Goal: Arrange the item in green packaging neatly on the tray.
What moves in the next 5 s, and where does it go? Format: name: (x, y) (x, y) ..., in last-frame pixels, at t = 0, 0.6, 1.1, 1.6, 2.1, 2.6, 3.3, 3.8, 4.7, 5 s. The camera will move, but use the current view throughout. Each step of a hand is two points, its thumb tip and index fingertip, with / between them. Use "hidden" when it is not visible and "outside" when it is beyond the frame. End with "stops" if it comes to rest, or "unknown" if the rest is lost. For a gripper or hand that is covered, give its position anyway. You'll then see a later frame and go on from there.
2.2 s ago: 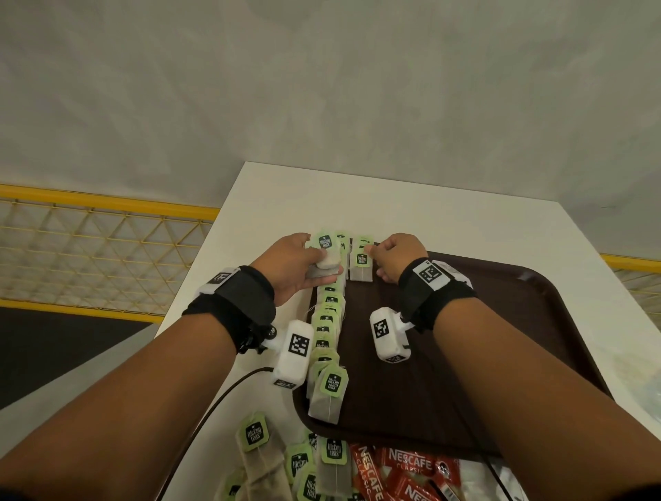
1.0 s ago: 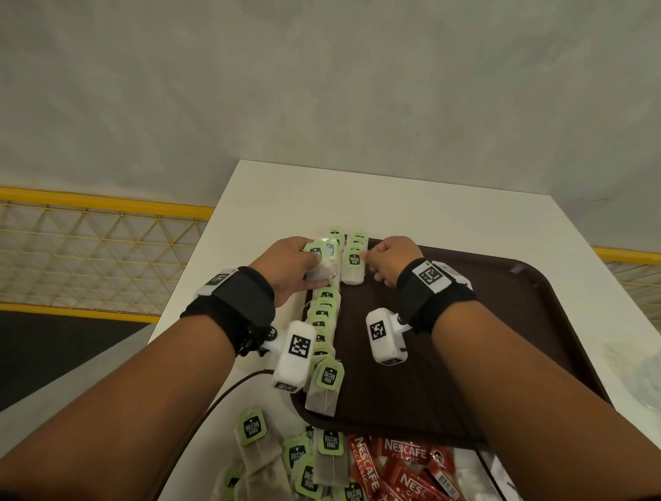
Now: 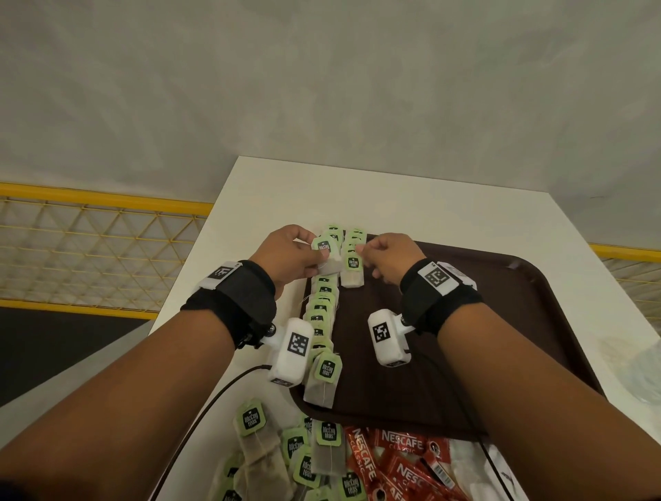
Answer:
green-tagged tea bag: (326, 254) (351, 273) (351, 278) (351, 278) (351, 278) (351, 278) (351, 278) hidden hidden hidden
green-tagged tea bag: hidden hidden hidden hidden hidden hidden (322, 477) (335, 370) (360, 285) (351, 285)
green-tagged tea bag: hidden hidden hidden hidden hidden hidden (321, 436) (337, 335) (311, 298) (305, 297)
green-tagged tea bag: hidden hidden hidden hidden hidden (281, 469) (272, 385) (301, 360) (288, 267) (280, 267)
left hand: (328, 253)/(316, 245) (328, 248)/(323, 242) (322, 305)/(323, 303) (279, 437)/(252, 389) (280, 463)/(259, 430) outside/(263, 461) (276, 406)/(276, 402) (323, 341)/(346, 332) (307, 298)/(304, 277) (300, 297)/(297, 275)
right hand: (355, 244)/(363, 258) (355, 275)/(364, 280) (346, 315)/(359, 314) outside/(297, 499) outside/(302, 445) outside/(312, 470) (327, 454)/(328, 443) (338, 340)/(343, 331) (363, 288)/(371, 291) (352, 287)/(362, 285)

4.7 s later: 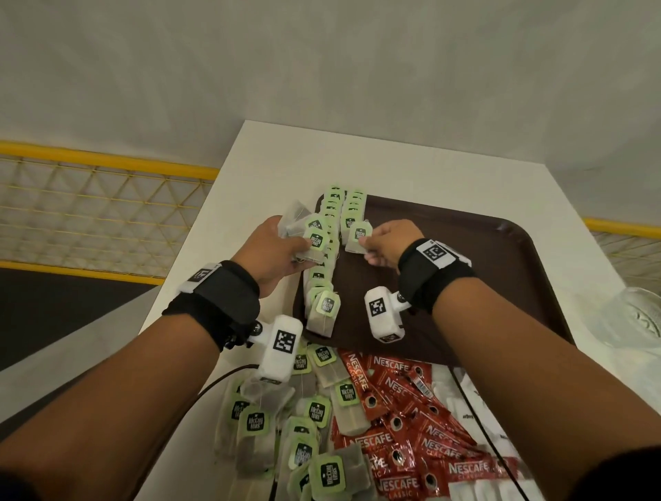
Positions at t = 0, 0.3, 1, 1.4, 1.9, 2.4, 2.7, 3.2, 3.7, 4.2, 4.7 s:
green-tagged tea bag: (314, 245) (308, 244) (321, 237) (349, 245) (348, 244) (348, 245) hidden hidden hidden hidden hidden
green-tagged tea bag: (307, 225) (300, 224) (306, 216) (300, 222) (305, 228) (337, 210) (353, 243) (349, 250) hidden hidden hidden
green-tagged tea bag: hidden hidden hidden (299, 244) (302, 250) (310, 242) (296, 244) (303, 250) (323, 243) (322, 241) (352, 261)
green-tagged tea bag: (293, 217) (286, 216) (293, 206) (286, 211) (292, 214) (297, 216) (286, 218) (296, 222) (315, 218) (314, 219) (293, 227)
left hand: (310, 244)/(308, 227) (304, 243)/(301, 226) (317, 236)/(319, 218) (302, 226)/(301, 218) (303, 230)/(306, 223) (314, 228)/(315, 222) (299, 230)/(298, 223) (300, 240)/(305, 230) (318, 230)/(329, 229) (310, 226)/(324, 224) (288, 232)/(297, 232)
right hand: (361, 241)/(368, 243) (351, 240)/(360, 238) (323, 233)/(333, 243) (351, 248)/(358, 247) (352, 241)/(365, 246) (344, 209)/(353, 206) (355, 238)/(361, 233) (349, 244)/(363, 238) (331, 243)/(338, 241) (326, 241)/(334, 238) (351, 259)/(359, 253)

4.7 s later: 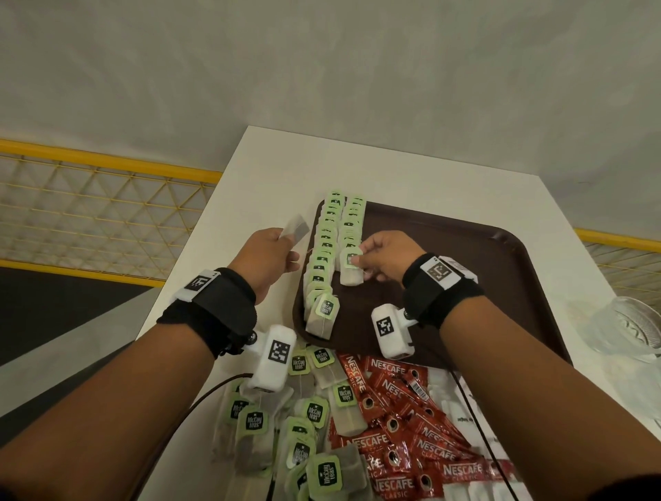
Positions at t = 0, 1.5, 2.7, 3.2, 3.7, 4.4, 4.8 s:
green-tagged tea bag: (294, 230) (345, 252) (348, 269) (345, 278) stops
bunch of green-tagged tea bags: hidden hidden hidden (256, 422) (253, 428) (255, 412) (247, 389)
green-tagged tea bag: hidden hidden hidden hidden (294, 443) (309, 436) (331, 407)
left hand: (290, 235)/(298, 235) (326, 225)/(336, 219) (298, 248)/(302, 245) (280, 325)/(271, 331) (269, 439)/(227, 407) (269, 435)/(248, 395) (263, 416)/(248, 369)
right hand: (350, 263)/(358, 257) (348, 244)/(351, 241) (352, 269)/(360, 265) (336, 294)/(351, 293) (284, 476)/(297, 417) (301, 431)/(309, 415) (330, 389)/(326, 371)

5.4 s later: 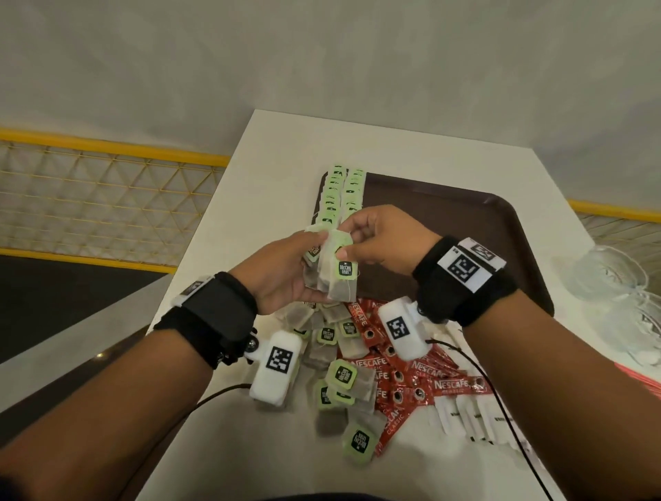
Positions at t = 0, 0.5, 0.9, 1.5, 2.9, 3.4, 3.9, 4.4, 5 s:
bunch of green-tagged tea bags: (318, 260) (318, 227) (299, 222) (292, 224) (291, 223) (291, 227) (303, 228) (290, 230) (283, 233)
green-tagged tea bag: (343, 275) (339, 245) (355, 239) (349, 236) hidden hidden hidden hidden hidden
green-tagged tea bag: hidden hidden hidden hidden hidden hidden (329, 225) (357, 251) (352, 248)
left hand: (333, 239)/(347, 237) (336, 233)/(338, 216) (313, 221)/(315, 211) (306, 221)/(309, 215) (310, 228)/(314, 214) (308, 231)/(312, 217) (323, 235)/(325, 217) (301, 231)/(302, 220) (295, 235)/(297, 223)
right hand: (336, 256)/(334, 241) (340, 245)/(348, 242) (360, 239)/(364, 239) (351, 234)/(359, 235) (352, 242)/(361, 236) (353, 208)/(356, 224) (332, 230)/(337, 228) (361, 255)/(366, 254) (334, 260)/(344, 250)

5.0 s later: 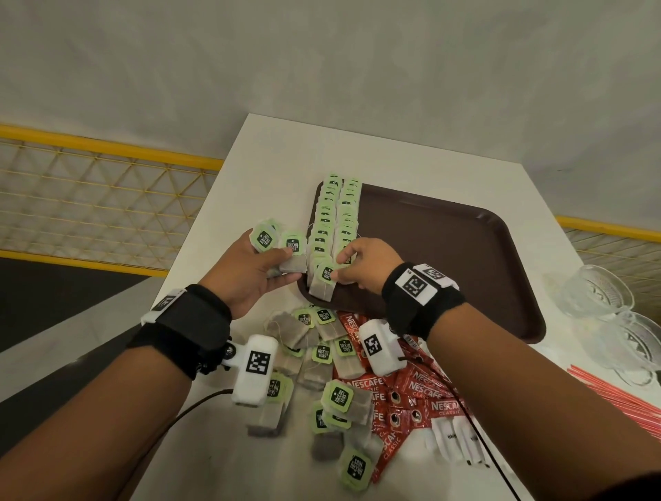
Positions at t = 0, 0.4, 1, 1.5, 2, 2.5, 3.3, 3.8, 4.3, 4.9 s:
bunch of green-tagged tea bags: (279, 246) (278, 250) (281, 248) (289, 248) (289, 251) (302, 248) (287, 249) (302, 249) (302, 257) (298, 261)
green-tagged tea bag: hidden hidden (303, 255) (353, 269) (344, 271) hidden hidden hidden hidden hidden
green-tagged tea bag: hidden hidden hidden hidden hidden (326, 260) (347, 277) (346, 281) hidden hidden
left hand: (292, 249)/(293, 236) (291, 252)/(292, 239) (297, 260)/(298, 239) (299, 249)/(300, 238) (294, 254)/(296, 245) (317, 258)/(316, 238) (300, 250)/(298, 244) (314, 253)/(315, 244) (317, 261)/(320, 258) (300, 268)/(312, 264)
right hand: (330, 274)/(340, 264) (323, 277)/(333, 266) (318, 241)/(327, 252) (360, 270)/(362, 271) (349, 271)/(356, 268) (332, 256)/(337, 255) (349, 280)/(355, 279) (344, 253)/(351, 263) (351, 278)/(355, 276) (350, 289)/(357, 286)

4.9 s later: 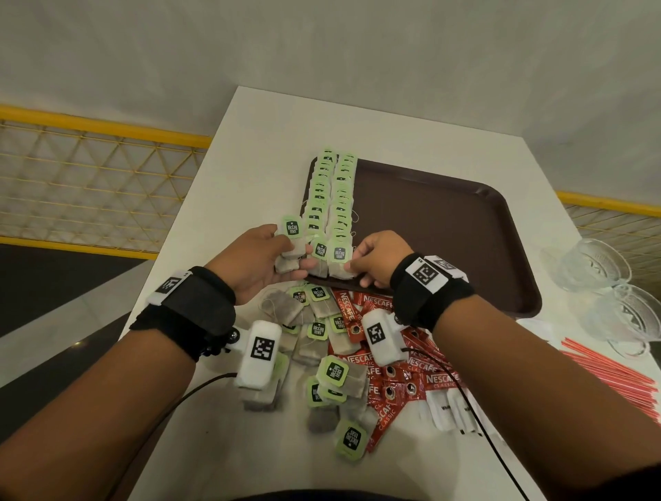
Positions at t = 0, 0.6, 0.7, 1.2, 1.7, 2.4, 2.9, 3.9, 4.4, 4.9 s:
bunch of green-tagged tea bags: (291, 239) (288, 240) (286, 238) (289, 238) (299, 238) (288, 246) (306, 235) (316, 249) stops
green-tagged tea bag: hidden hidden hidden hidden (327, 238) (339, 259) (339, 267) hidden hidden hidden
left hand: (293, 246)/(306, 241) (290, 247)/(302, 239) (289, 245)/(301, 238) (289, 244)/(296, 240) (313, 242)/(321, 239) (298, 246)/(302, 245) (318, 234)/(319, 233) (307, 245)/(312, 248) (313, 245)/(295, 236) (310, 252)/(306, 231)
right hand: (345, 267)/(352, 263) (338, 266)/(347, 264) (338, 263)/(347, 261) (338, 253)/(350, 249) (333, 246)/(338, 244) (334, 247)/(350, 249) (315, 252)/(325, 251) (332, 254)/(346, 254) (343, 266)/(355, 259) (339, 268)/(331, 257)

